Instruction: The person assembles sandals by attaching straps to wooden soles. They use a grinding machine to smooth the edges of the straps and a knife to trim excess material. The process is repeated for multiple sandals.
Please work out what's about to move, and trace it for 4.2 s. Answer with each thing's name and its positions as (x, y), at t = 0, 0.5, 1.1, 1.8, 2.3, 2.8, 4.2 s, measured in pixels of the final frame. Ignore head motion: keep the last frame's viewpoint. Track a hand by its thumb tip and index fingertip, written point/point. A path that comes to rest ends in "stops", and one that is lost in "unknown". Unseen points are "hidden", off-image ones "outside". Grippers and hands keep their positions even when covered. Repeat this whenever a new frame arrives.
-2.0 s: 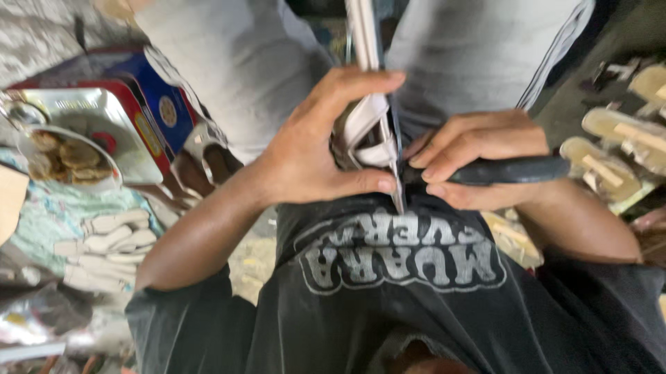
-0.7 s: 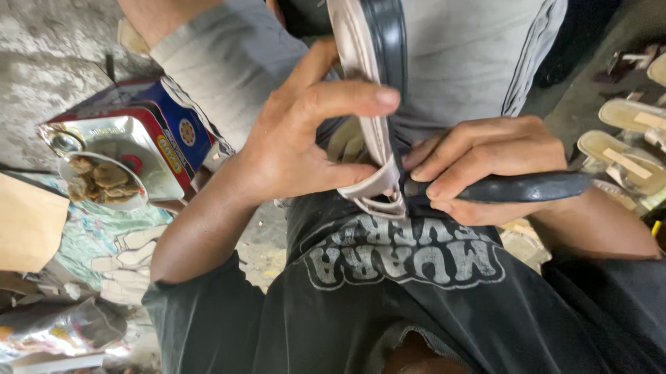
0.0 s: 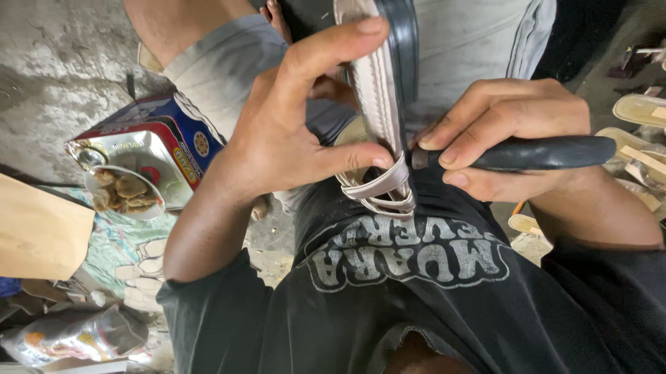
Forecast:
metallic strappy sandal with black sole: (381, 109) (398, 121) (313, 38) outside outside outside hidden
black-handled hammer: (510, 155) (514, 151) (458, 129) (442, 141) stops
left hand: (385, 161)/(355, 47) (398, 170)/(387, 67) (284, 77)/(268, 21) outside outside outside unknown
right hand: (445, 175)/(452, 156) (442, 186)/(443, 174) (437, 156)/(426, 113) outside unknown

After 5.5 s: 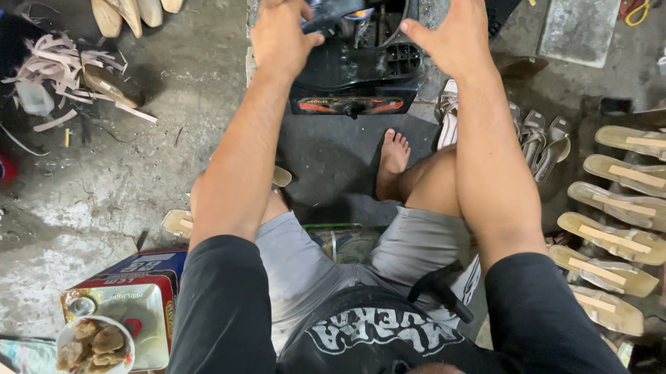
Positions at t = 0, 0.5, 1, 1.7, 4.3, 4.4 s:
black rubber sole: (343, 10) (350, 92) (414, 196) stops
left hand: (319, 43)/(305, 19) (299, 139)/(300, 98) (240, 197)/(232, 196) unknown
right hand: (408, 29)/outside (411, 126)/(416, 108) (439, 211)/(440, 188) (445, 180)/(447, 173) unknown

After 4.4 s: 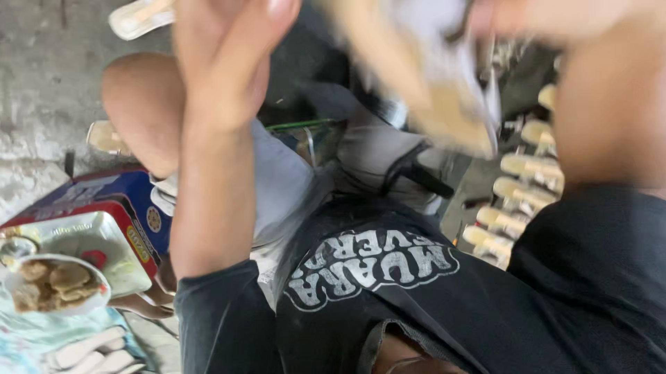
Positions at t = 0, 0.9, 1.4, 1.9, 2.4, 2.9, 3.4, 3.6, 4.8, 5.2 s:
black rubber sole: (387, 107) (351, 183) (332, 221) (302, 219) (333, 214) (364, 215) (327, 171) (390, 140) (397, 211) (376, 197)
strappy sandal upper with tan underside: hidden (319, 149) (307, 153) (301, 173) (313, 167) (315, 175) (337, 131) (379, 103) (364, 132) (357, 103)
left hand: (298, 9)/outside (308, 140)/(269, 87) (279, 164)/(297, 104) (285, 168)/(302, 117) (336, 188)/(312, 117) (343, 180)/(327, 126) (254, 152)/(229, 115) (306, 188)/(286, 152) (364, 177)/(329, 86) (350, 135)/(347, 88)

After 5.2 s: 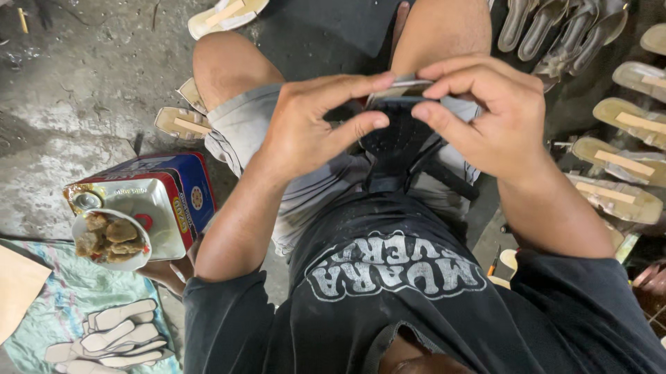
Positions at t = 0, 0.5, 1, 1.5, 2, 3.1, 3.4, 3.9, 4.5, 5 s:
black rubber sole: (393, 140) (398, 138) (399, 133) (398, 131) (387, 105) (394, 95) (394, 103) (413, 105) (475, 135) (435, 128)
strappy sandal upper with tan underside: (395, 91) (399, 81) (401, 75) (402, 67) (381, 126) (396, 106) (397, 112) (417, 114) (452, 209) (404, 177)
left hand: (385, 122)/(388, 77) (385, 109)/(386, 69) (378, 90)/(377, 63) (374, 55)/(365, 52) (332, 85)/(316, 59) (412, 114)/(415, 104) (413, 115)/(410, 106) (425, 115)/(421, 101) (442, 204)/(432, 158) (405, 185)/(371, 142)
right hand: (415, 104)/(434, 88) (415, 88)/(431, 82) (420, 98)/(431, 89) (420, 86)/(421, 79) (436, 131)/(450, 113) (451, 128)/(464, 102) (473, 134)/(470, 102) (506, 132)/(506, 101) (466, 226)/(467, 165) (418, 179)/(410, 132)

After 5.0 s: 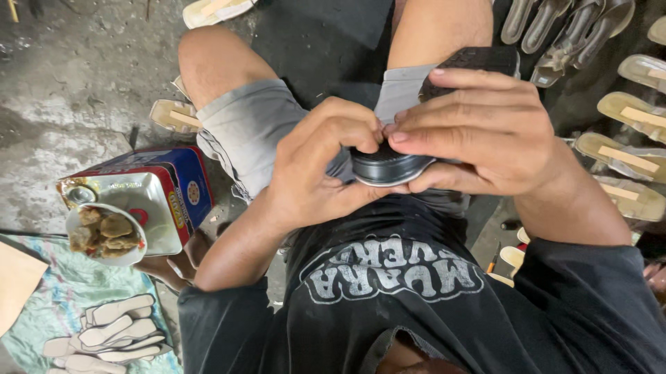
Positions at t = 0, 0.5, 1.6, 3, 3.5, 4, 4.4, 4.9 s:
black-handled hammer: (442, 183) (442, 183) (442, 183) hidden hidden (435, 173) (462, 181) (437, 178)
black rubber sole: (432, 130) (404, 133) (468, 128) hidden hidden (381, 154) (379, 156) (386, 157)
strappy sandal upper with tan underside: (401, 179) (394, 150) (463, 181) (394, 100) (392, 117) (362, 145) (360, 154) (369, 157)
left hand: (401, 187)/(367, 143) (399, 157)/(380, 122) (424, 208)/(456, 131) (353, 98)/(371, 67) (372, 112)/(365, 87) (377, 160)/(343, 60) (368, 200)/(369, 101) (380, 195)/(379, 116)
right hand: (414, 181)/(407, 134) (407, 148)/(414, 128) (511, 137)/(517, 118) (438, 127)/(434, 113) (416, 124)/(425, 110) (432, 184)/(426, 150) (434, 194)/(431, 173) (404, 205)/(398, 193)

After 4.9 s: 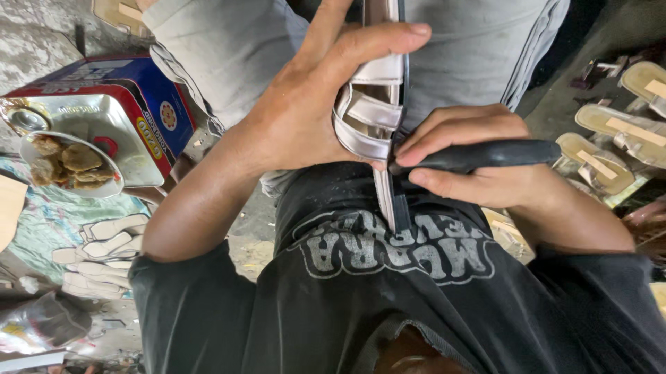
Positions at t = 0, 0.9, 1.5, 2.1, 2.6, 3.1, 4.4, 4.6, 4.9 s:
black-handled hammer: (473, 156) (509, 161) (531, 165) (549, 153) (592, 123) (575, 146) (470, 162) (474, 169) (494, 152)
black rubber sole: (402, 114) (409, 124) (423, 137) (418, 136) (422, 94) (423, 82) (389, 143) (396, 155) (405, 154)
strappy sandal upper with tan underside: (377, 112) (384, 123) (393, 129) (388, 133) (393, 93) (389, 90) (377, 144) (386, 157) (397, 155)
left hand: (388, 163)/(398, 49) (401, 133)/(418, 78) (408, 164)/(410, 17) (403, 143)/(412, 23) (406, 81)/outside (408, 101)/(427, 22) (386, 182)/(420, 106) (389, 187)/(426, 123) (405, 175)/(434, 102)
right hand: (418, 177)/(413, 160) (433, 166)/(435, 149) (450, 165)/(454, 144) (445, 157)/(449, 132) (459, 112)/(465, 85) (451, 124)/(458, 97) (426, 170)/(424, 155) (425, 179)/(423, 166) (434, 174)/(430, 153)

